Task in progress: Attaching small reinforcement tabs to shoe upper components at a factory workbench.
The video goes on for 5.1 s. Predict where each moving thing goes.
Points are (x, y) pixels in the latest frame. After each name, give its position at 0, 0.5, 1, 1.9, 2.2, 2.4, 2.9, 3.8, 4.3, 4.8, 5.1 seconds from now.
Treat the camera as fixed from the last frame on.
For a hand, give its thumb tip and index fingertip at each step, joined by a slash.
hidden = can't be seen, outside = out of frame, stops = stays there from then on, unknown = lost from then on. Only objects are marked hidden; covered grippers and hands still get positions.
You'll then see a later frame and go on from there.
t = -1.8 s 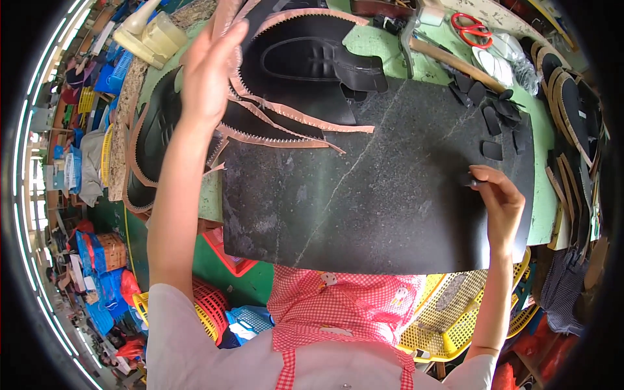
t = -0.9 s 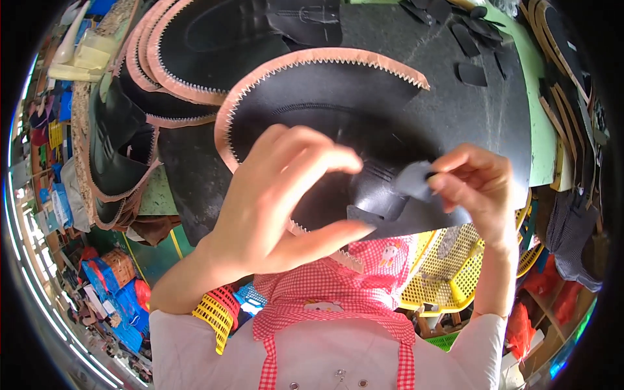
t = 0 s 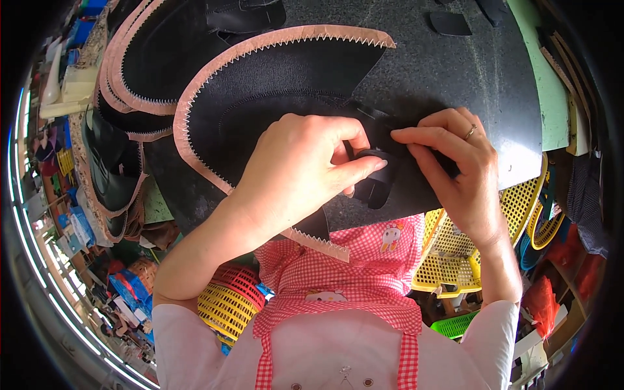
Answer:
black shoe upper with pink trim: (278, 97) (272, 101) (287, 133) (109, 172) (109, 172) (109, 172) (109, 172) (109, 172) (109, 172) hidden hidden
black shoe upper with pink trim: (175, 44) (175, 44) (175, 44) (103, 55) (273, 147) (271, 128) (251, 104) (263, 111) (279, 129) (101, 161) (101, 161)
small black reinforcement tab: (376, 164) (379, 157) (369, 153) hidden hidden hidden hidden hidden hidden hidden hidden
small black reinforcement tab: (449, 23) (449, 23) (449, 23) (461, 33) (447, 22) (454, 32) (364, 160) (363, 153) (342, 149) hidden hidden
left hand: (373, 165)/(358, 161) (375, 165)/(353, 156) (225, 112)/(205, 95) (122, 79)/(135, 40) (292, 262)/(315, 214) (300, 237)/(317, 193) (349, 151)/(334, 156) (353, 151)/(342, 156) (210, 102)/(176, 82) (78, 176)/(58, 169) (196, 86)/(192, 35)
right hand: (416, 149)/(407, 136) (408, 164)/(402, 140) (411, 169)/(376, 152) (471, 56)/(469, 31) (462, 43)/(464, 30) (458, 42)/(460, 31) (396, 147)/(386, 125) (399, 146)/(389, 131) (392, 165)/(357, 148) outside outside

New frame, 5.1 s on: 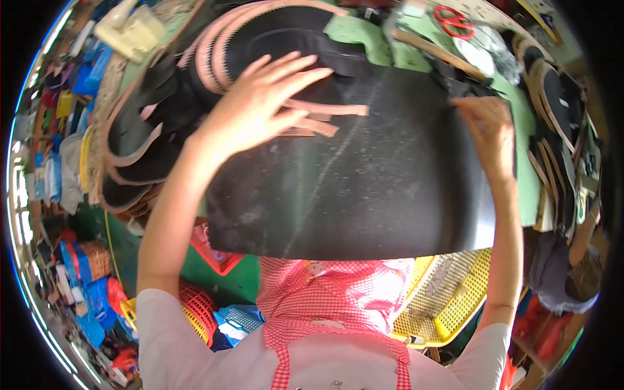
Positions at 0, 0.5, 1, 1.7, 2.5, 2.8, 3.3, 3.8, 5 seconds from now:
black shoe upper with pink trim: (288, 47) (319, 135) (283, 90) (341, 146) (328, 144) (326, 142) (333, 176) (308, 177) (147, 108)
black shoe upper with pink trim: hidden (263, 76) (342, 131) (319, 76) (319, 76) (319, 76) (319, 76) (319, 76) (339, 162)
black shoe upper with pink trim: hidden (235, 75) (252, 86) (275, 102) stops
small black reinforcement tab: (458, 94) (454, 124) (374, 182) (403, 200) (396, 200) (392, 197) (391, 194) (382, 189) hidden
left hand: (295, 106)/(321, 66) (311, 196)/(334, 183) (255, 87)/(277, 69) (395, 202)/(383, 201) (394, 199)/(381, 199) (395, 201)/(380, 200) (291, 139)/(281, 110) (206, 142)/(202, 132) (365, 218)/(386, 199)
right hand: (465, 113)/(460, 103) (451, 126)/(459, 122) (386, 184)/(388, 175) (426, 193)/(422, 179) (424, 196)/(418, 184) (421, 198)/(418, 187) (414, 210)/(399, 195) (459, 95)/(456, 84) (456, 139)/(463, 128)

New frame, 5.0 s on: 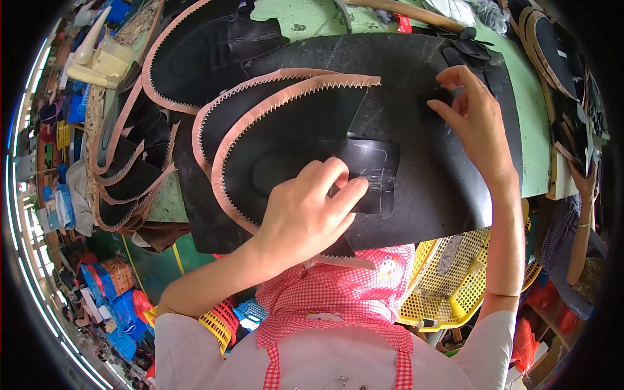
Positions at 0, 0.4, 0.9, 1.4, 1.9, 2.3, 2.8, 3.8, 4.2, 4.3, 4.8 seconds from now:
black shoe upper with pink trim: (297, 151) (290, 139) (290, 139) (290, 139) (289, 133) (285, 131) (281, 137) (288, 148) (83, 147) (88, 187) (119, 164)
small black reinforcement tab: (441, 97) (435, 106) (411, 127) (429, 165) (374, 178) (373, 178) (367, 173) hidden hidden hidden hidden
small black reinforcement tab: hidden hidden (444, 102) (435, 91) (435, 91) (435, 91) (435, 91) (435, 91) (435, 91) (435, 91) (445, 93)
left hand: (339, 206)/(358, 184) (395, 158)/(386, 118) (414, 146)/(398, 143) (343, 192)/(350, 175) (362, 179)/(349, 186) (362, 179)/(351, 184) (364, 183)/(346, 181) (299, 209)/(310, 162) (55, 200)/(48, 175) (54, 216)/(44, 196) (257, 206)/(269, 174)
right hand: (438, 103)/(443, 89) (444, 110)/(451, 103) (454, 114)/(459, 88) (439, 167)/(439, 159) (405, 167)/(394, 156) (404, 172)/(393, 158) (396, 177)/(390, 160) (387, 142)/(359, 126) (404, 138)/(388, 134) (428, 120)/(416, 114) (442, 105)/(442, 87)

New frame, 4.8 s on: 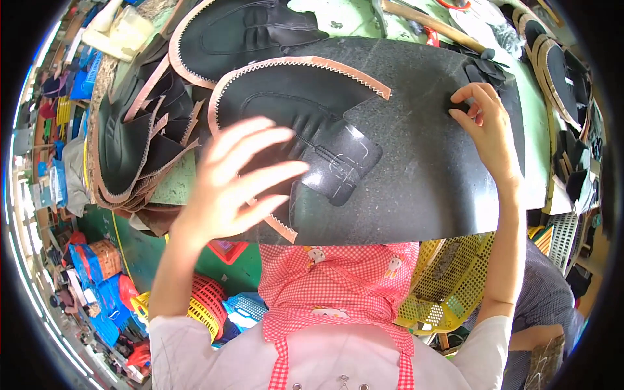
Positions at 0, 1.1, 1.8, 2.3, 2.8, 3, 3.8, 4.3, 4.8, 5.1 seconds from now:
black shoe upper with pink trim: (297, 127) (297, 127) (297, 127) (297, 127) (297, 127) (297, 127) (297, 127) (297, 127) (304, 151) (297, 149)
small black reinforcement tab: (458, 103) (411, 173) (383, 189) (419, 182) (474, 184) (438, 193) (478, 184) (428, 208) (386, 200) (379, 196)
left hand: (274, 195)/(290, 164) (401, 171)/(388, 172) (388, 178)/(411, 136) (403, 178)/(402, 171) (391, 234)/(378, 232) (421, 231)/(402, 228) (389, 249)/(384, 252) (377, 238)/(363, 231) (372, 196)/(362, 201) (366, 195)/(356, 200)
right hand: (455, 114)/(456, 97) (440, 136)/(439, 114) (463, 123)/(466, 114) (423, 190)/(430, 188) (473, 200)/(477, 195) (449, 202)/(452, 200) (484, 185)/(483, 184) (428, 229)/(439, 212) (418, 194)/(417, 184) (413, 196)/(410, 186)

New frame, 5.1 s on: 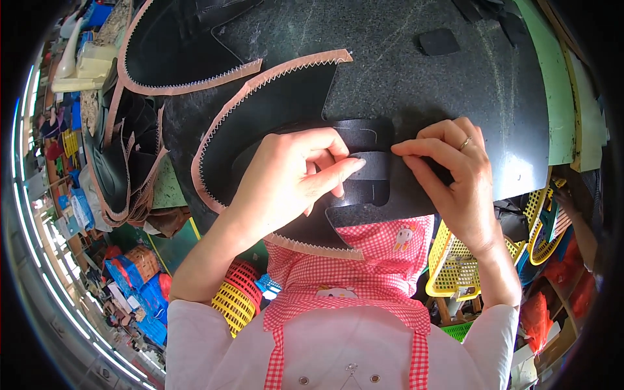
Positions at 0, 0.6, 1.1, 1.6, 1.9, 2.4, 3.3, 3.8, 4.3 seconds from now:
black shoe upper with pink trim: (268, 127) (273, 125) (290, 148) (47, 188) (113, 156) (121, 140) (106, 206) hidden hidden
stack of black shoe uppers: (124, 166) (124, 166) (124, 166) (124, 166) (124, 172) (125, 152) (114, 212) (39, 284) hidden
left hand: (353, 166)/(342, 173) (361, 167)/(346, 171) (312, 235)/(339, 213) (84, 247)/(71, 246) (122, 184)/(101, 164) unknown
right hand: (412, 161)/(406, 150) (405, 160)/(403, 151) (414, 163)/(398, 157) (379, 165)/(365, 144) (226, 193)/(184, 160) (144, 169)/(130, 143) (148, 227)/(123, 190) (112, 290)/(47, 280) unknown

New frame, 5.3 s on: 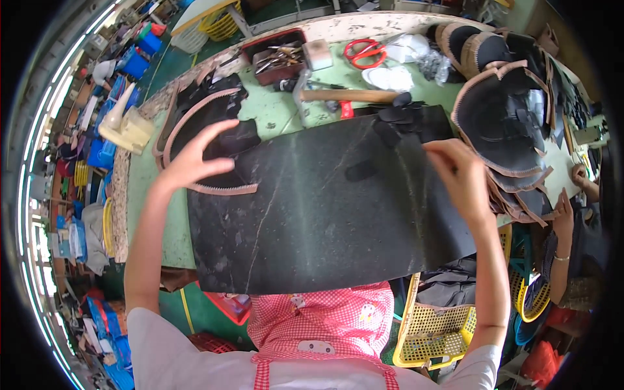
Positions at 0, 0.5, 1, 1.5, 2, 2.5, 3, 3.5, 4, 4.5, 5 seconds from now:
black shoe upper with pink trim: (210, 136) (214, 141) (262, 216) (253, 208) (257, 205) (256, 205) (259, 208) (275, 224) (138, 211) stops
black shoe upper with pink trim: (190, 97) (190, 97) (190, 97) (190, 97) (190, 97) (190, 97) (190, 97) (190, 97) (187, 124) (232, 138) (225, 149)
small black reinforcement tab: hidden (404, 132) (405, 147) (316, 250) (316, 237) (315, 235) (310, 234) (307, 230) hidden hidden hidden
small black reinforcement tab: (360, 172) (360, 172) (360, 172) (360, 172) (360, 172) (360, 172) (360, 172) (360, 172) (380, 179) (381, 179) (404, 176)
left hand: (230, 171)/(236, 125) (237, 194)/(243, 174) (255, 274)/(248, 269) (298, 247)/(290, 248) (307, 233)/(302, 235) (308, 233)/(302, 235) (297, 236)/(278, 227) (216, 209)/(207, 192) (190, 136)/(175, 114) (229, 182)/(239, 166) (177, 148)/(194, 130)
right hand: (436, 154)/(434, 143) (401, 148)/(406, 125) (405, 153)/(406, 140) (330, 247)/(326, 232) (343, 227)/(330, 218) (341, 228)/(329, 219) (334, 241)/(322, 228) (343, 221)/(327, 214) (384, 183)/(379, 172) (390, 185)/(381, 171) (408, 179)/(405, 170)

